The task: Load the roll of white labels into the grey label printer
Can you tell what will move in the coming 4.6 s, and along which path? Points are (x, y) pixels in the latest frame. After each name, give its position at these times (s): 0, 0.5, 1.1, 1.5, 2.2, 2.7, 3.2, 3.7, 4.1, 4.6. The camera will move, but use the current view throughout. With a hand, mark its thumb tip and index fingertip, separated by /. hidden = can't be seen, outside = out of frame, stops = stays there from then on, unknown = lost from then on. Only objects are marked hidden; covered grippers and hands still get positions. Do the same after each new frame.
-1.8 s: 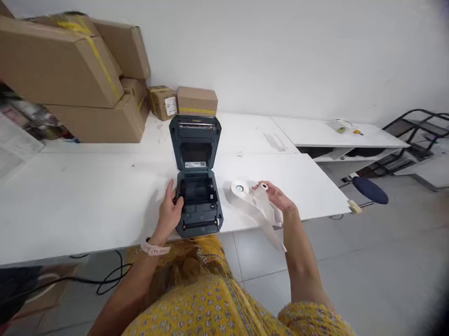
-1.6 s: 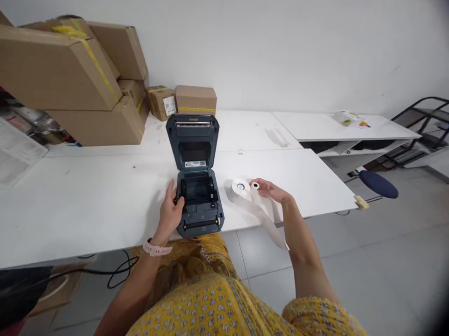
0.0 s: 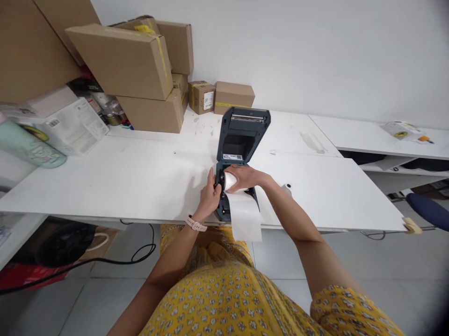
grey label printer with hinged lid: (237, 162) (237, 162) (237, 162) (237, 162) (237, 162) (237, 162) (238, 187) stops
left hand: (219, 186)/(209, 168) (219, 185)/(210, 168) (218, 185)/(210, 169) (219, 184)/(212, 169) (222, 188)/(212, 176) (231, 205)/(216, 185) (230, 219)/(209, 190) (231, 201)/(221, 186) (230, 201)/(222, 187) (240, 236)/(238, 239)
right hand: (226, 193)/(221, 175) (228, 195)/(223, 181) (226, 227)/(223, 205) (229, 228)/(224, 207) (226, 234)/(223, 207) (290, 100)/(265, 99) (259, 197)/(254, 182) (249, 206)/(257, 188) stops

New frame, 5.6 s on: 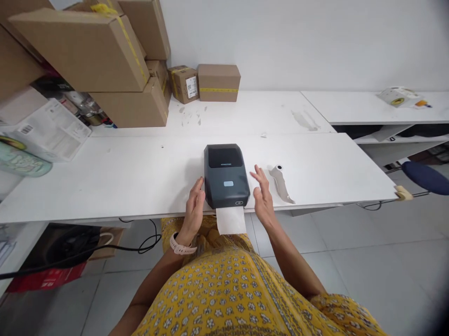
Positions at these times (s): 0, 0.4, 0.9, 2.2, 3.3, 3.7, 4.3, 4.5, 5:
grey label printer with hinged lid: (227, 175) (228, 172) (225, 150) stops
large roll of white labels: (223, 166) (223, 166) (223, 166) (266, 152) (258, 159) stops
small thin roll of white paper: (277, 173) (277, 173) hidden hidden (241, 173) (224, 176) stops
left hand: (203, 189)/(204, 176) (203, 187)/(205, 173) (205, 169)/(202, 162) (206, 175)/(205, 165) stops
right hand: (254, 187)/(247, 172) (254, 187)/(248, 167) (254, 92)/(248, 80) (267, 162)/(257, 144) (241, 179)/(235, 166) (219, 179)/(214, 171) (218, 182)/(217, 176) (219, 186)/(218, 183) (221, 195)/(219, 186)

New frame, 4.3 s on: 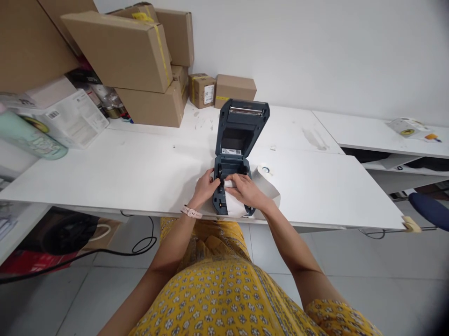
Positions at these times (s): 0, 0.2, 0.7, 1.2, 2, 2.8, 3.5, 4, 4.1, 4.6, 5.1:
grey label printer with hinged lid: (235, 159) (235, 159) (235, 159) (235, 159) (235, 159) (235, 159) (235, 159) (236, 182) stops
left hand: (218, 180)/(216, 169) (218, 180)/(216, 169) (218, 180)/(217, 169) (221, 178)/(216, 169) (223, 178)/(217, 169) (226, 178)/(216, 169) (228, 189)/(215, 171) (220, 186)/(210, 172) (229, 190)/(217, 174) (231, 193)/(222, 177) (247, 218)/(250, 223)
right hand: (227, 188)/(226, 182) (227, 193)/(226, 189) (228, 202)/(226, 193) (222, 218)/(225, 197) (223, 219)/(225, 197) (224, 219)/(226, 198) (290, 87)/(273, 87) (250, 198)/(253, 182) (248, 200)/(259, 182) (247, 200)/(257, 184) (251, 196)/(256, 179)

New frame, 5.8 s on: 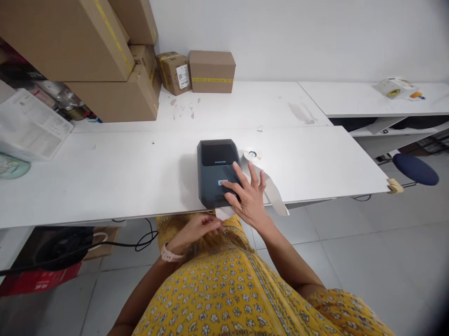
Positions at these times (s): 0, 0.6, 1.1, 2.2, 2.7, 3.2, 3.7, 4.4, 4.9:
grey label printer with hinged lid: (219, 173) (221, 166) (218, 149) stops
large roll of white labels: (251, 158) (251, 158) (251, 158) (251, 158) (251, 158) (251, 158) (236, 161) (215, 167) (218, 166)
small thin roll of white paper: (218, 175) (218, 175) (218, 175) (413, 180) (282, 162) (269, 168) stops
left hand: (223, 222)/(223, 228) (187, 171)/(197, 157) (205, 170)/(198, 159) (201, 171)/(196, 155) stops
right hand: (225, 192)/(222, 184) (254, 168)/(251, 143) (234, 107)/(239, 88) (435, 174)/(408, 136) (280, 166)/(278, 160) (270, 159)/(261, 142) unknown

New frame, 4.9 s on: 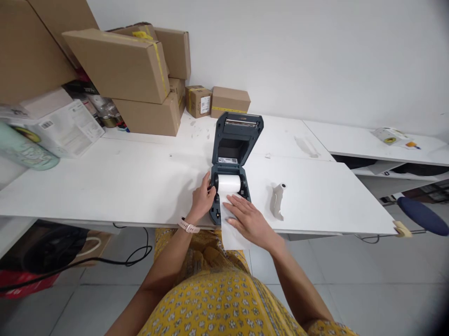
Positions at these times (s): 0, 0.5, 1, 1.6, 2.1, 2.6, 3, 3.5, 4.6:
grey label printer with hinged lid: (231, 168) (231, 168) (231, 168) (231, 168) (231, 168) (231, 168) (231, 168) (235, 180) (231, 190)
left hand: (213, 187)/(210, 172) (214, 187)/(212, 174) (213, 187)/(210, 175) (225, 197)/(212, 181) (227, 198)/(213, 180) (227, 197)/(214, 180) (228, 200)/(212, 181) (210, 201)/(197, 184) (227, 205)/(218, 187)
right hand: (229, 219)/(222, 202) (227, 226)/(221, 209) (226, 233)/(221, 211) (226, 235)/(221, 211) (226, 236)/(221, 212) (225, 235)/(221, 212) (266, 172)/(265, 152) (272, 158)/(255, 156) (246, 206)/(252, 191)

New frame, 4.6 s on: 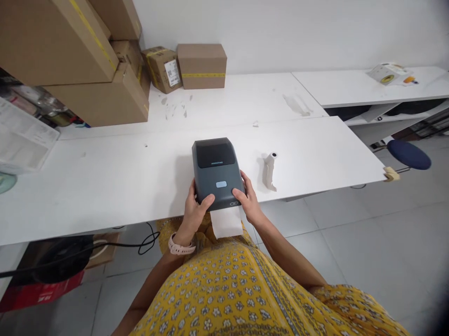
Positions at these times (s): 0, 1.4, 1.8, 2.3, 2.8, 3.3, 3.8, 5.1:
grey label printer with hinged lid: (217, 174) (217, 176) (218, 177) (220, 168) (211, 150) stops
large roll of white labels: (213, 172) (213, 172) (213, 172) (213, 172) (213, 172) (211, 169) (263, 159) hidden
small thin roll of white paper: (271, 161) (271, 161) (271, 161) (271, 161) (271, 161) (271, 161) hidden (223, 180)
left hand: (213, 192)/(202, 174) (189, 198)/(190, 187) (197, 197)/(190, 179) (176, 173)/(187, 159) (198, 176)/(195, 165) stops
right hand: (234, 188)/(240, 170) (225, 200)/(223, 185) (250, 189)/(242, 171) (254, 166)/(243, 136) (228, 74)/(228, 65) (210, 180)/(201, 161) (265, 171)/(250, 147) (229, 184)/(216, 174)

